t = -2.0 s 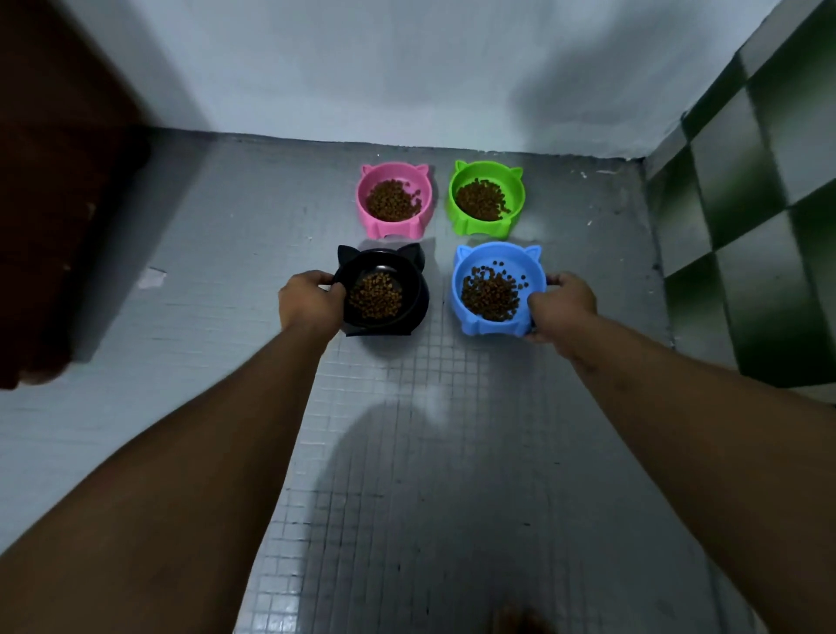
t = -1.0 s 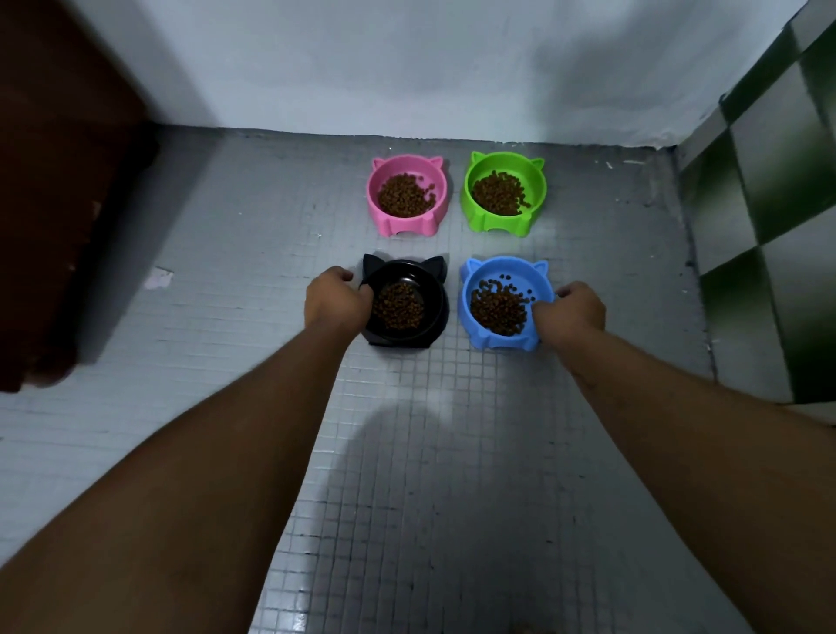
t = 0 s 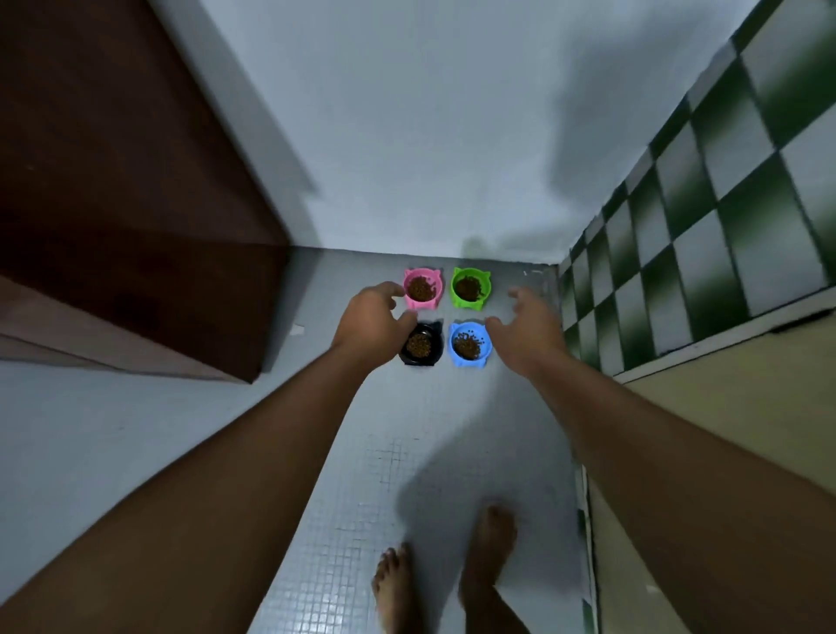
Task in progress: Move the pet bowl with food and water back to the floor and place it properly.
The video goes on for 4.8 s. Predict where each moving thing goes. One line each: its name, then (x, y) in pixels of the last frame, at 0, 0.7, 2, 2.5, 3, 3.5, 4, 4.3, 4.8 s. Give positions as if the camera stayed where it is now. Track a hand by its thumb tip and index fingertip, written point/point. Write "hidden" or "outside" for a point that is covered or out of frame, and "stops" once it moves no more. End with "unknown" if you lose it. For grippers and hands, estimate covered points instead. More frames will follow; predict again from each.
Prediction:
left hand: (413, 310)/(401, 290) (568, 578)/(555, 530) unknown
right hand: (488, 315)/(508, 288) outside/(803, 568) unknown

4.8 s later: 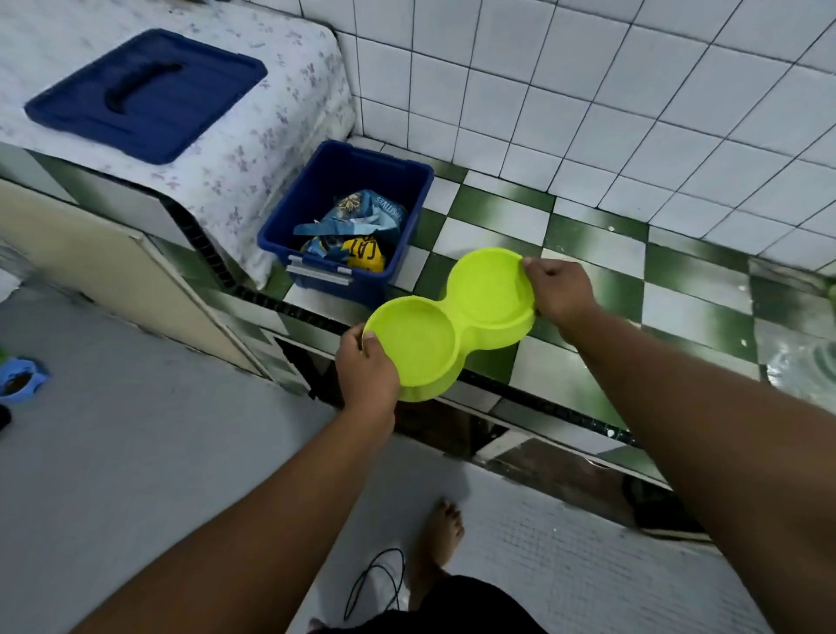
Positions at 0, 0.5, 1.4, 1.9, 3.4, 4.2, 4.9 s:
lime green double pet bowl: (452, 320) (284, 401) outside outside outside outside outside
left hand: (362, 330)/(365, 325) (171, 408)/(186, 394) outside outside outside outside outside
right hand: (524, 256)/(518, 277) (380, 317)/(379, 333) outside outside outside outside outside

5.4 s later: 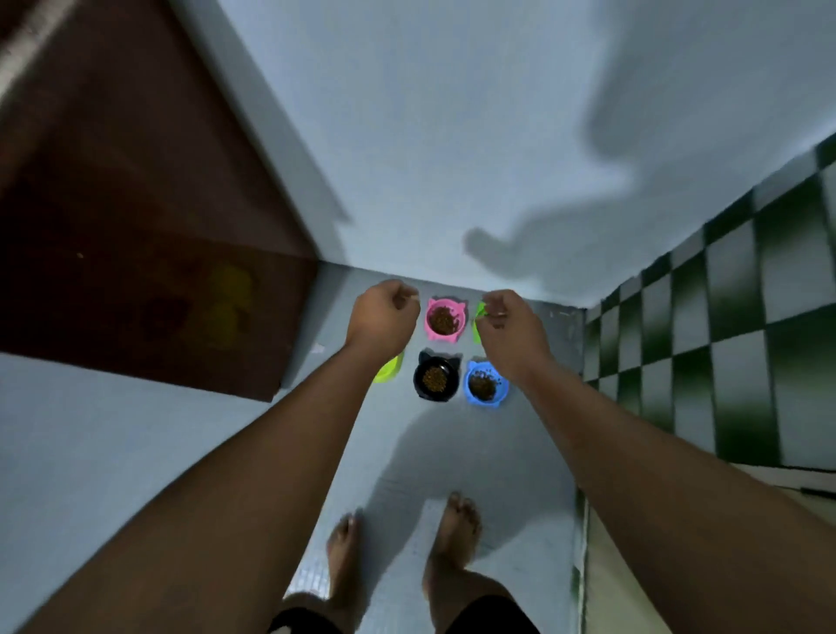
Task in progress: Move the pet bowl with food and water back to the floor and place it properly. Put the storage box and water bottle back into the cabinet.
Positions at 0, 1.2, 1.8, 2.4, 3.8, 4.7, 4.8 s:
left hand: (410, 301)/(415, 298) (381, 626)/outside unknown
right hand: (482, 320)/(480, 303) outside unknown

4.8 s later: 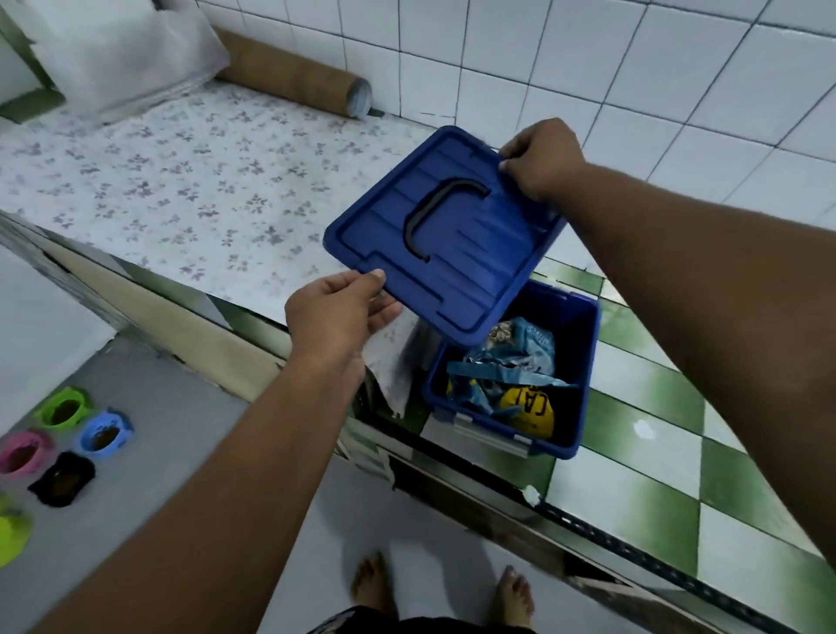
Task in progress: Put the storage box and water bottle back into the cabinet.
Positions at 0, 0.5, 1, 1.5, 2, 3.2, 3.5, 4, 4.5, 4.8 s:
blue box lid with black handle: (445, 235) (519, 339) (512, 351) stops
left hand: (384, 276)/(373, 281) (494, 390)/(483, 399) (488, 404)/(478, 412) (481, 409)/(469, 418) (483, 414)/(472, 420) (489, 408)/(478, 410) (489, 407)/(478, 411) (490, 407)/(479, 409) (489, 406)/(477, 408) (479, 393)/(436, 401)
right hand: (503, 163)/(504, 159) (546, 263)/(542, 258) (534, 274)/(529, 271) (535, 274)/(530, 271) (528, 281)/(539, 259) (541, 281)/(537, 285) (538, 283)/(536, 289) (536, 287)/(533, 288) stops

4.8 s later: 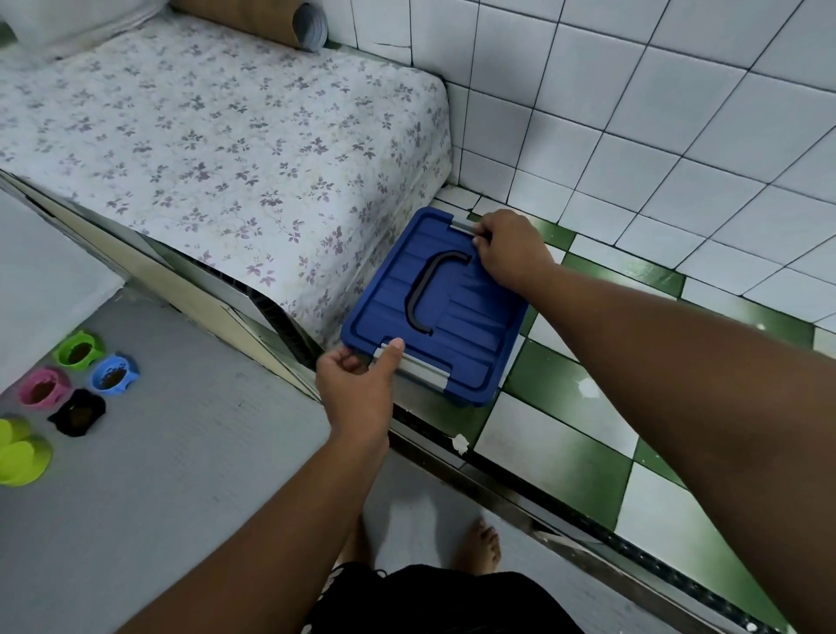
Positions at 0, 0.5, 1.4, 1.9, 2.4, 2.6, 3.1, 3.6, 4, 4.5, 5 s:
blue box lid with black handle: (438, 303) (440, 303) (464, 336) (495, 406) (463, 553) (425, 577) (420, 520) (449, 450) (453, 430) stops
blue plastic storage box: (438, 316) (439, 316) (458, 348) (487, 426) (457, 578) (420, 596) (417, 528) (444, 460) (446, 442) (448, 439) (456, 448)
left hand: (392, 336)/(355, 344) (401, 355)/(398, 357) (374, 318)/(370, 320) (392, 366)/(394, 356) (364, 509)/(368, 489) (342, 527)/(345, 510) (369, 495)/(371, 480) (410, 432)/(411, 417) (415, 415)/(420, 405) (417, 412)/(420, 401) (418, 419)/(417, 403)
right hand: (479, 237)/(477, 238) (481, 257)/(486, 233) (548, 307)/(565, 339) (603, 433)/(598, 443) outside outside (465, 553)/(467, 553) (481, 475)/(485, 476) (483, 458)/(488, 447) (487, 456)/(491, 442) (477, 457)/(495, 449)

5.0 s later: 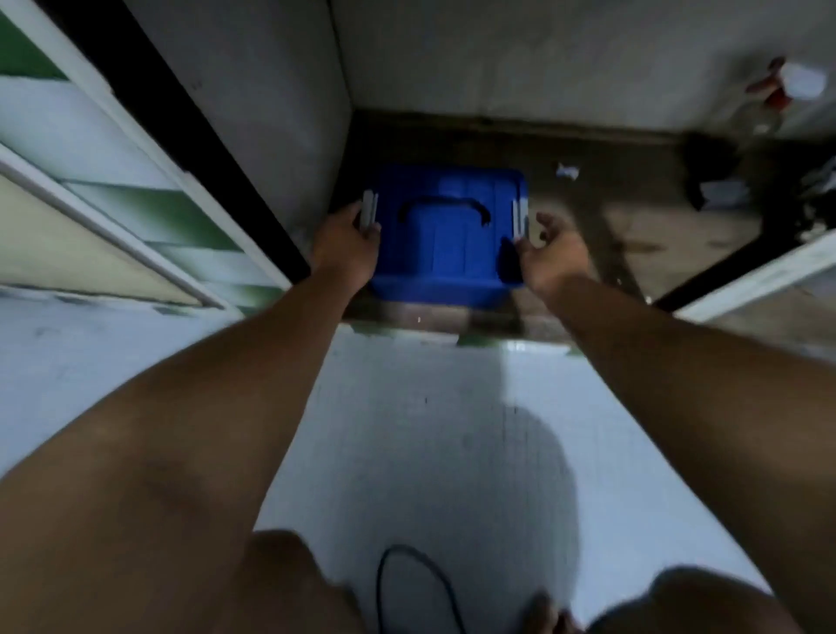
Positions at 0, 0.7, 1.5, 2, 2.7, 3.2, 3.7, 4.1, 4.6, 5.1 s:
left hand: (376, 224)/(364, 202) (514, 137)/(454, 79) unknown
right hand: (517, 238)/(539, 216) outside unknown

